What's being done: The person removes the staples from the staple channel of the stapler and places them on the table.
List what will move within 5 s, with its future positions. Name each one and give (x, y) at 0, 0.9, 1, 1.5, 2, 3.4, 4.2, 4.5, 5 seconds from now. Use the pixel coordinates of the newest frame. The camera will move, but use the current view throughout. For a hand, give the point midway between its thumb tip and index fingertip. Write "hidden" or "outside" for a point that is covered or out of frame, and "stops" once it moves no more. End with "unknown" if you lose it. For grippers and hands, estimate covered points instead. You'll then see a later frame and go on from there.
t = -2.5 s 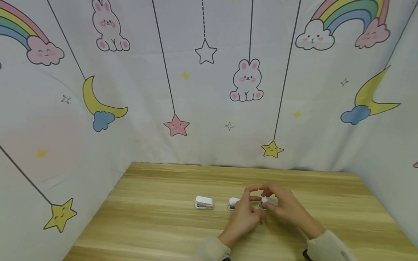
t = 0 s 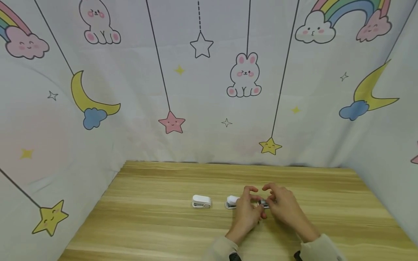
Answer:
small white stapler: (265, 204) (266, 203) (268, 203) (274, 203) stops
small white stapler: (232, 202) (232, 202) (232, 202) (232, 202) (232, 202) (230, 201) (235, 201) (241, 202) (235, 203)
left hand: (256, 197) (257, 197) (257, 197) (257, 197) (257, 197) (225, 198) stops
right hand: (261, 195) (267, 193) (270, 194) (275, 202) (275, 202) (224, 189) (233, 186) (245, 189) (234, 192)

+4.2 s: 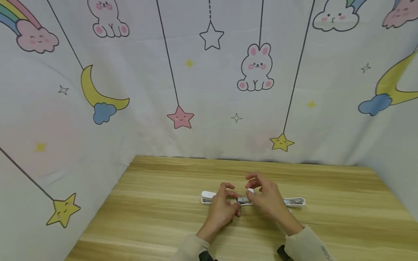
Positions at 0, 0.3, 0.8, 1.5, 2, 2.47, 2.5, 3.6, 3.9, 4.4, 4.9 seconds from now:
short silver staple strip: hidden hidden hidden (240, 199) (239, 200) hidden hidden (251, 208) stops
left hand: (233, 194) (233, 194) (233, 194) (233, 195) (233, 195) (233, 195) (233, 195) (231, 192) (210, 182) (199, 190) (198, 192)
right hand: (243, 184) (255, 187) (244, 190) (239, 192) (239, 190) (251, 192) (252, 193) (261, 191) (247, 189) (210, 178) (197, 184)

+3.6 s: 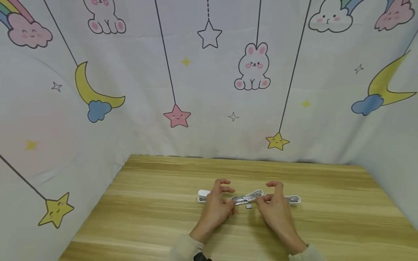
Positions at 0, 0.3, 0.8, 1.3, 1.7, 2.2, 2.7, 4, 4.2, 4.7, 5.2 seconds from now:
short silver staple strip: hidden hidden hidden hidden hidden hidden hidden (201, 197) (201, 197) (206, 202) (212, 208)
left hand: (228, 191) (207, 181) (196, 189) stops
right hand: (258, 190) (244, 187) (207, 177) (194, 183) (197, 180) (212, 176) (216, 179) (202, 187) (201, 187) (201, 186) (211, 197)

